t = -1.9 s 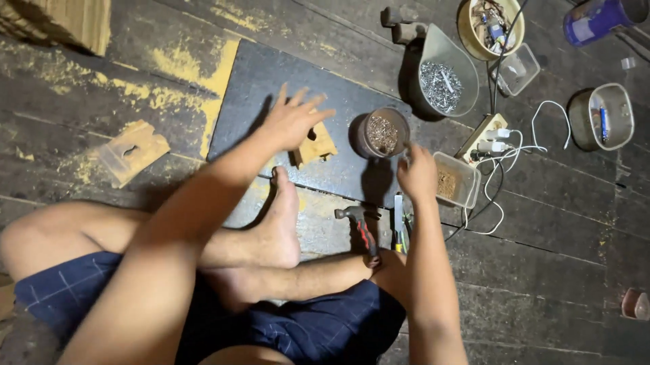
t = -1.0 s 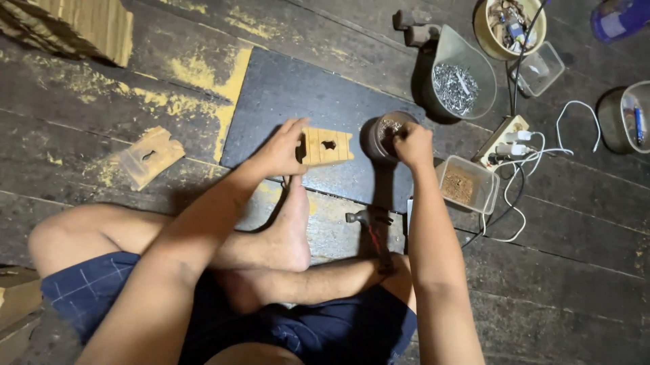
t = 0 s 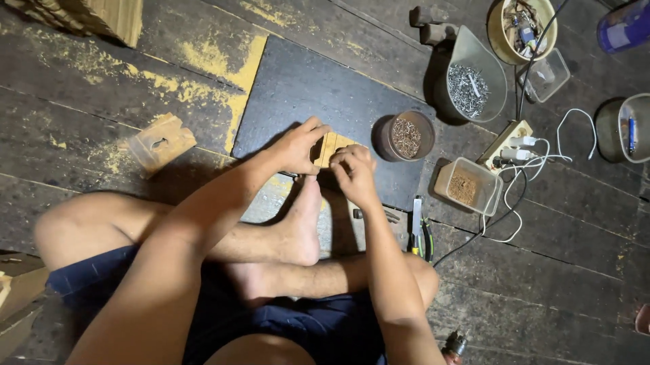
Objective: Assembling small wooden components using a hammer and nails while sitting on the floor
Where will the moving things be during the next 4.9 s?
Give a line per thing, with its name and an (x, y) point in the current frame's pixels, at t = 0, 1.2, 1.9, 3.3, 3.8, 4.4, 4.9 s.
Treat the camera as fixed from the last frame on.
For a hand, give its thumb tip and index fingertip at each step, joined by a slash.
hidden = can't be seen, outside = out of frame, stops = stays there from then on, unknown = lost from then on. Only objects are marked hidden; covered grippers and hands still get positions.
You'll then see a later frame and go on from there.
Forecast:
claw hammer with red and black handle: (362, 215) (375, 213) (366, 176) (348, 172) (350, 171) (360, 173) (367, 193)
left hand: (315, 171)/(329, 127) (326, 173)/(328, 133) (326, 171)/(326, 133) (319, 172)/(320, 134) (320, 169)/(321, 132) (316, 168)/(321, 131) (322, 164)/(316, 132)
right hand: (332, 164)/(333, 166) (363, 220)/(391, 205) (361, 203)/(379, 171) (349, 196)/(365, 176) (349, 200)/(372, 177) (343, 205)/(352, 179) (343, 214)/(359, 191)

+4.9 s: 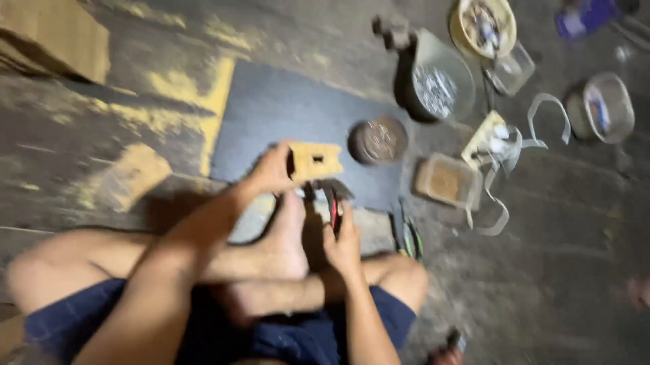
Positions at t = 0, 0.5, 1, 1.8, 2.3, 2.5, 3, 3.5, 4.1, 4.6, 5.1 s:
claw hammer with red and black handle: (334, 208) (378, 239) (357, 226) (357, 226) (357, 226) (357, 226) (357, 226) (357, 226) (367, 210) (375, 184) (364, 187)
left hand: (302, 180)/(293, 148) (310, 163)/(290, 152) (314, 160)/(295, 144) (313, 159)/(304, 158) (314, 159)/(306, 158) (315, 159)/(306, 158) (314, 160)/(305, 159) (315, 158)/(296, 150) (310, 159)/(297, 153) (312, 157)/(294, 150) (311, 158)/(291, 152)
right hand: (327, 226)/(340, 202) (385, 221)/(392, 214) (374, 131)/(373, 131) (358, 161)/(354, 159) (325, 178)/(322, 172) (324, 175)/(322, 167) (322, 176)/(323, 167) (328, 182)/(336, 164) (352, 214)/(373, 189) (346, 204)/(368, 178) (340, 202)/(356, 179)

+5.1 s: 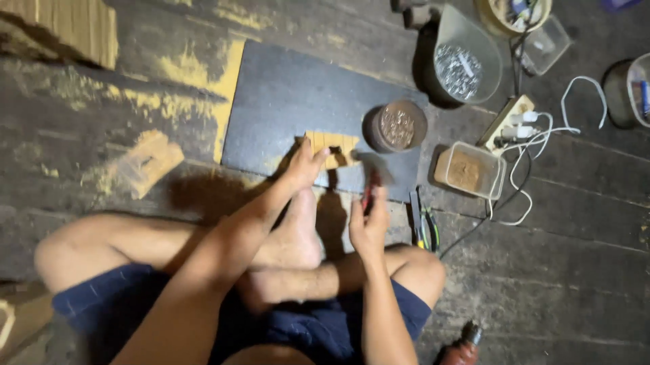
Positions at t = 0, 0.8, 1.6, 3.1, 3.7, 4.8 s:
small grooved wooden box with cutout: (333, 148) (331, 147) (330, 150) (327, 140) (321, 137) (324, 146)
claw hammer with red and black handle: (371, 189) (367, 187) (357, 189) (376, 211) (379, 225) (379, 225)
left hand: (327, 149)/(308, 143) (327, 148)/(305, 140) (325, 153)/(306, 144) (324, 143)/(317, 131) (331, 148)/(345, 132) (331, 165)/(333, 144)
right hand: (355, 196)/(372, 173) (352, 200)/(369, 184) (345, 206)/(353, 182) (367, 223)/(374, 196) (399, 128)/(397, 115) (400, 123)/(400, 121)

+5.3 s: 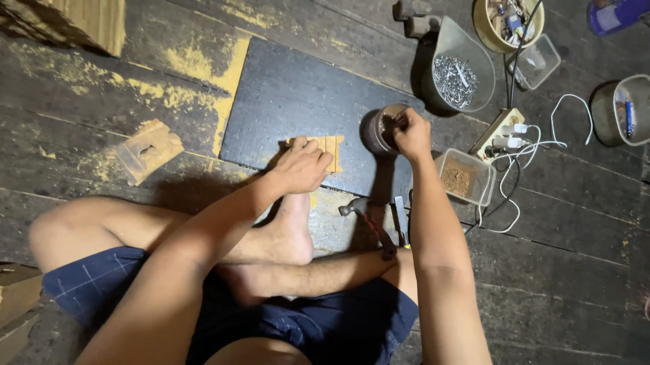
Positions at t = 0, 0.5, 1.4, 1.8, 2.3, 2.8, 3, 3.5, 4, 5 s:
right hand: (399, 128)/(397, 122) (355, 162)/(364, 160) (339, 171)/(349, 166) (418, 131)/(432, 124) (340, 172)/(350, 165) (339, 171)/(345, 168) (338, 172)/(347, 169) (341, 171)/(348, 170) (341, 168)/(349, 170) (339, 175)/(343, 172)

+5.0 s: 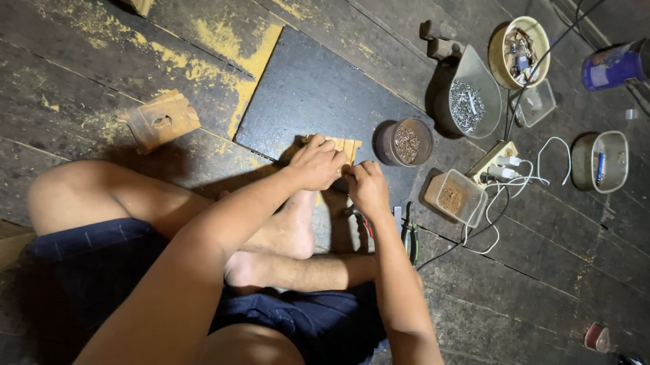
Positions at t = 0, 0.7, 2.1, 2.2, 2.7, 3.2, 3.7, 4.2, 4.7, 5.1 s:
claw hammer with red and black handle: (366, 225) (366, 225) (362, 185) (365, 184) (367, 186) (357, 193) (367, 192) (366, 191) (364, 191) (373, 211)
right hand: (345, 178)/(351, 176) (346, 179)/(349, 174) (361, 206)/(368, 173) (365, 208)/(376, 171) (367, 208)/(380, 177) (353, 203)/(362, 163) (358, 213)/(367, 196) (352, 213)/(367, 190) (352, 214)/(364, 186) (359, 229)/(377, 204)

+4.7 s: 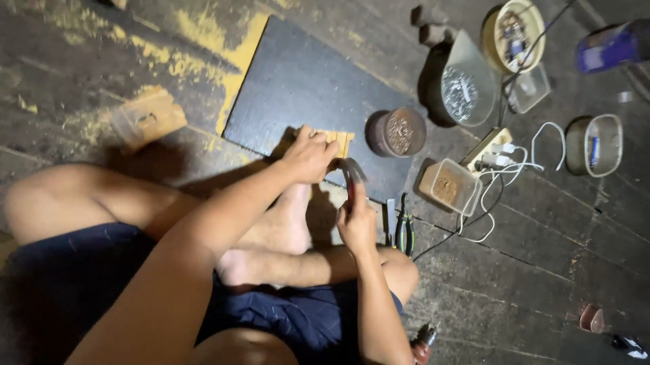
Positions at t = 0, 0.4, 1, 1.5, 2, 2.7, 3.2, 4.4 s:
claw hammer with red and black handle: (352, 187) (363, 206) (338, 223) (338, 223) (338, 223) (338, 223) (338, 223) (338, 216)
left hand: (322, 163)/(332, 148) (328, 166)/(335, 143) (314, 160)/(319, 122) (312, 163)/(313, 128) (314, 159)/(321, 125) stops
right hand: (345, 208)/(356, 180) (352, 223)/(370, 197) (408, 139)/(405, 130) (400, 124)/(404, 125) (401, 136)/(400, 138) (407, 141)/(408, 139) (330, 158)/(337, 154) (323, 224)/(346, 217)

